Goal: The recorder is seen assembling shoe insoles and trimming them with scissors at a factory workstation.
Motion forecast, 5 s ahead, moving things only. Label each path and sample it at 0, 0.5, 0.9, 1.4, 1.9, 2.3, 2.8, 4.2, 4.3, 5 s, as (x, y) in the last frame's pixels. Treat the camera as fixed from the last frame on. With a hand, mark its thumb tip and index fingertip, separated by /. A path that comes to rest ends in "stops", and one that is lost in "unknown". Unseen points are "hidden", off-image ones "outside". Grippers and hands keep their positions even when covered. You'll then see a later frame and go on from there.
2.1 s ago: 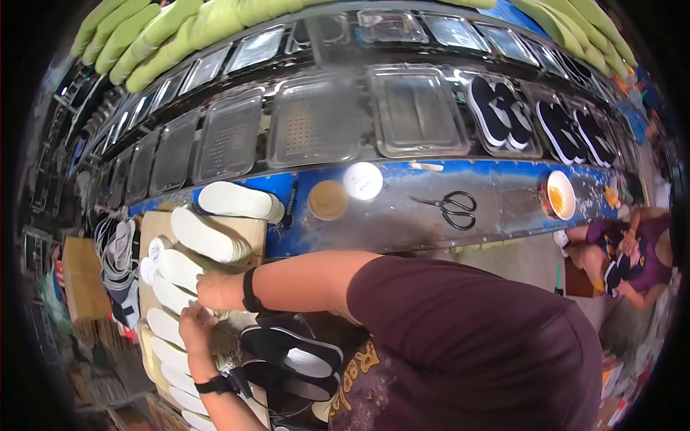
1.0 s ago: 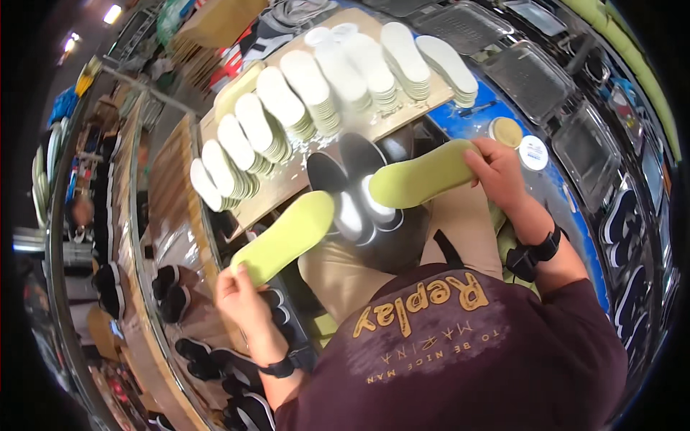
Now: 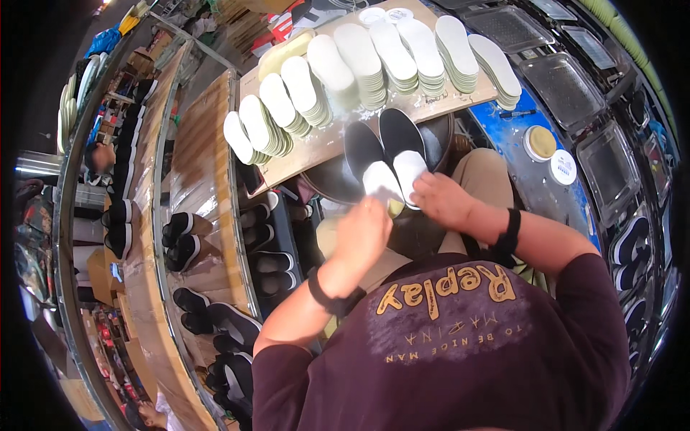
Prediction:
pair of black slip-on shoes: (388, 156) (388, 159) (389, 160) (385, 160) (375, 175) (248, 193) (214, 117) (197, 104) stops
pair of black slip-on shoes: hidden hidden hidden hidden hidden (188, 157) (188, 157) (206, 180) (202, 184) (239, 217)
white and green insole: (382, 185) (384, 193) (379, 177) (372, 172) hidden hidden hidden hidden hidden hidden
white and green insole: (411, 175) (411, 168) (412, 167) (409, 169) (390, 192) (253, 204) (209, 122) hidden hidden hidden
left hand: (387, 218)/(381, 216) (391, 229)/(390, 222) (378, 195)/(376, 194) (388, 190)/(383, 188) (373, 189)/(366, 194) (250, 204)/(247, 210) (210, 127)/(204, 137) (186, 167)/(191, 173) (184, 176)/(195, 171) (225, 204)/(249, 183)
right hand: (424, 208)/(424, 204) (418, 195)/(421, 194) (414, 197)/(420, 197) (421, 209)/(421, 198) (434, 187)/(428, 178) (486, 191)/(488, 192) (490, 191)/(491, 188) stops

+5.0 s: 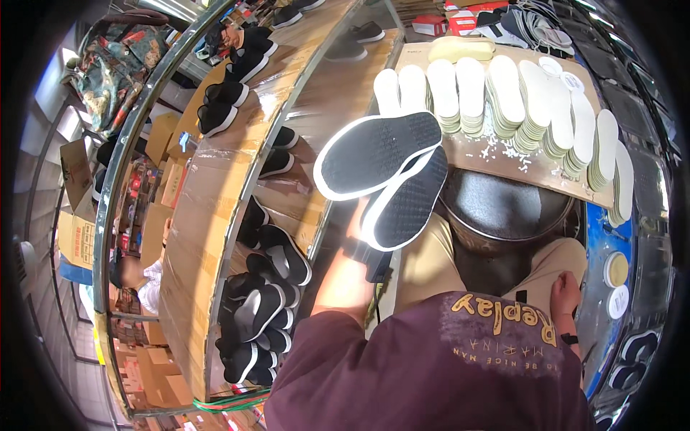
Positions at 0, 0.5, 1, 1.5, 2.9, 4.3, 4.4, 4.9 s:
pair of black slip-on shoes: (388, 176) (481, 194) (491, 198) (468, 220) (353, 221) stops
pair of black slip-on shoes: (634, 361) (634, 361) (634, 361) (634, 361) (634, 361) (543, 216) (541, 219) (530, 212)
black scissors: hidden hidden hidden hidden hidden (588, 375) (588, 375) (572, 375)
left hand: (386, 157)/(416, 153) (446, 175)/(460, 176) (495, 214)/(489, 193) (460, 275)/(459, 253) (336, 234)/(335, 226) (486, 230)/(484, 232) (490, 224)/(486, 223) (506, 209)/(500, 212)
right hand: (562, 281)/(563, 277) (560, 279)/(562, 277) (560, 282)/(561, 280) (562, 280)/(563, 279) (560, 287)/(563, 282) (511, 254)/(513, 246) (526, 264)/(526, 253) (565, 388)/(573, 382)

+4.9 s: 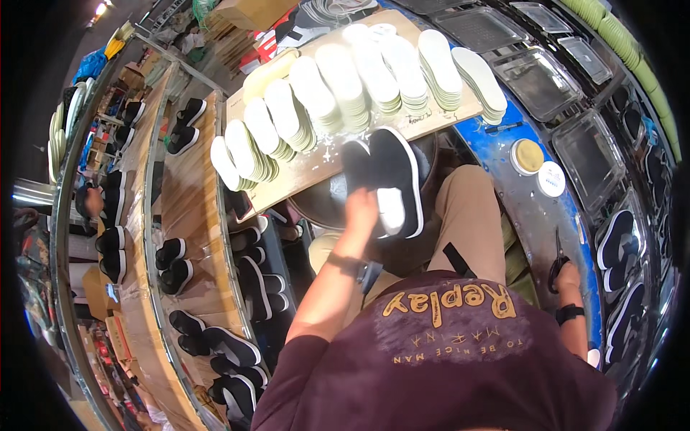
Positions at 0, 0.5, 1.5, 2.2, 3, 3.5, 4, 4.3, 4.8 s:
pair of black slip-on shoes: (383, 183) (336, 212) (343, 225) (356, 196) stops
black scissors: (558, 264) (476, 201) (445, 192) hidden hidden hidden hidden hidden hidden
white and green insole: hidden hidden hidden (223, 159) (218, 159) (205, 210) (324, 234) (334, 235) (339, 211)
white and green insole: hidden hidden hidden (243, 146) (236, 142) (289, 146) (355, 217) (366, 227) (365, 224)
left hand: (373, 190)/(371, 195) (339, 212)/(349, 206) (339, 217)/(353, 213) (274, 191)/(272, 191) (238, 179)/(237, 175) (210, 254)/(210, 243) (349, 263)/(342, 261) (354, 271)/(350, 268) (346, 230)/(345, 228)
right hand: (562, 278)/(565, 267) (476, 209)/(481, 189) (446, 202)/(462, 193) (516, 197)/(517, 187) (257, 170)/(259, 168) (343, 119)/(341, 118) (398, 227)/(399, 221) (397, 259)/(394, 254) (396, 258)/(393, 250)

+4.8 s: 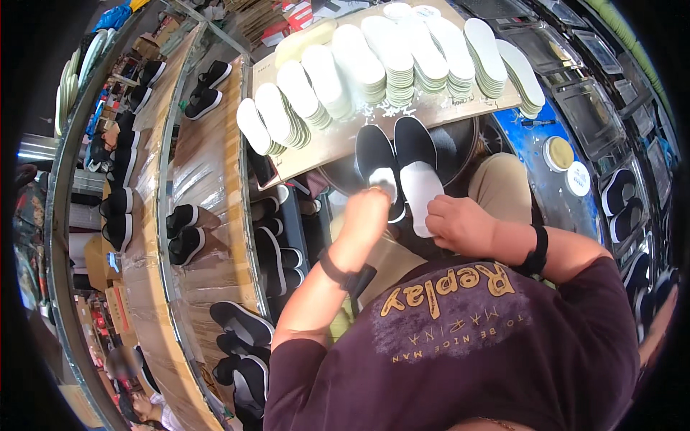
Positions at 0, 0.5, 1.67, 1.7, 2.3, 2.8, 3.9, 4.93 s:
pair of black slip-on shoes: (397, 167) (395, 166) (398, 166) (399, 166) (391, 169) (398, 189) (183, 429) (183, 429)
pair of black slip-on shoes: (621, 205) (621, 205) (621, 205) (621, 205) (621, 205) (621, 205) (621, 205) (518, 149)
white and green insole: (383, 183) (382, 175) (381, 176) (381, 176) (376, 177) (379, 197) hidden hidden
white and green insole: (422, 196) (419, 192) (417, 189) (417, 188) (414, 177) (417, 184) hidden hidden
left hand: (383, 205)/(382, 203) (389, 198)/(390, 195) (393, 204)/(391, 192) (392, 204)/(391, 192) (397, 192)/(394, 185) (431, 222)/(409, 211) (155, 299)/(143, 295) (413, 218)/(412, 215)
right hand: (441, 236)/(440, 228) (444, 227)/(442, 216) (434, 213)/(430, 206) (432, 207)/(429, 202) (431, 212)/(427, 203) (444, 186)/(445, 183) (483, 187)/(485, 182) (501, 205)/(512, 194)

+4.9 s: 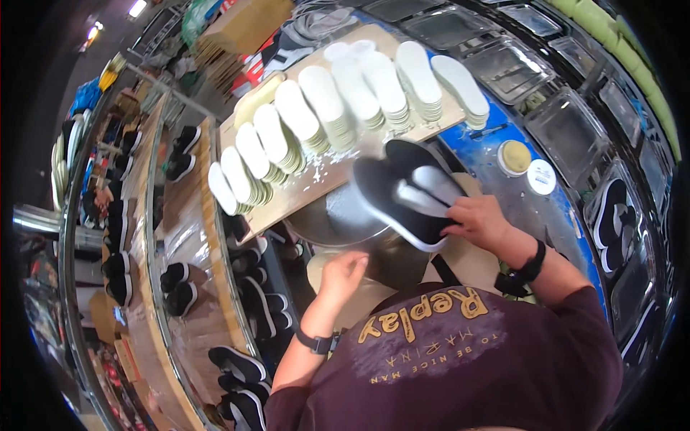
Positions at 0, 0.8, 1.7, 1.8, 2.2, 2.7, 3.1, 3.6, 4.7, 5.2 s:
pair of black slip-on shoes: (410, 194) (356, 210) (331, 248) (333, 250) (332, 261) (353, 202) (358, 204) (358, 204) (358, 204) (351, 207)
black scissors: hidden hidden (356, 225) (357, 223) (378, 213) (533, 238) hidden hidden hidden hidden
white and green insole: hidden hidden hidden hidden hidden hidden (298, 112) (292, 103) (340, 239) (343, 219)
white and green insole: hidden hidden hidden hidden hidden hidden (324, 94) (319, 91) (362, 234) (366, 213)
left hand: (363, 259)/(363, 256) (367, 208)/(357, 219) (327, 249)/(336, 249) (330, 252)/(340, 252) (329, 238)/(346, 232) (357, 213)/(350, 215) (311, 161)/(306, 157) (314, 138)/(310, 135) (357, 274)/(354, 272) (358, 242)/(357, 241)
right hand: (447, 234)/(456, 221) (557, 248)/(558, 239) (358, 241)/(373, 215) (355, 242)/(374, 218) (381, 227)/(403, 214) (541, 250)/(546, 238) (481, 179)/(480, 167) (338, 123)/(337, 115) (396, 268)/(384, 261) (383, 241)/(382, 237)

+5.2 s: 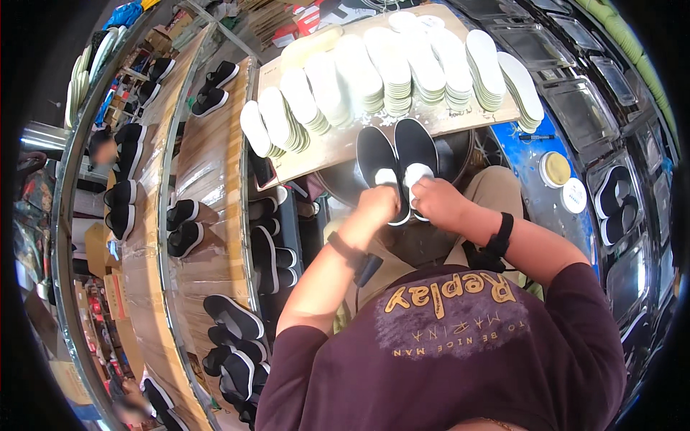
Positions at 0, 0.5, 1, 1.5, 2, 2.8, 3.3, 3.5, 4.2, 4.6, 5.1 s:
pair of black slip-on shoes: (398, 169) (403, 167) (398, 167) (267, 172) (207, 109) (207, 109) (207, 109) hidden hidden hidden hidden
pair of black slip-on shoes: (616, 205) (616, 205) (616, 205) (616, 205) (616, 205) (568, 140) (405, 169) (404, 178) (375, 186) (372, 205) (368, 216)
black scissors: hidden hidden hidden hidden hidden hidden (571, 263) (571, 263) (552, 231) (422, 185) (443, 178)
white and green insole: (417, 178) (423, 174) (420, 173) (283, 191) hidden hidden hidden hidden hidden hidden hidden
left hand: (394, 207)/(392, 206) (401, 200)/(397, 204) (415, 179)/(406, 182) (273, 186)/(272, 191) (268, 131)/(267, 124) (379, 209)/(384, 205) (384, 211)/(383, 210) (382, 199)/(379, 207) (370, 185)/(381, 187) (370, 207)/(379, 211) (363, 206)/(378, 207)
right hand: (423, 210)/(422, 207) (427, 199)/(428, 197) (430, 206)/(423, 199) (491, 214)/(491, 214) (522, 208)/(525, 212) (557, 169)/(571, 170) (419, 219)/(422, 212) (470, 217)/(469, 211) (550, 248)/(556, 233) (415, 205)/(431, 181) (434, 194)/(456, 185)

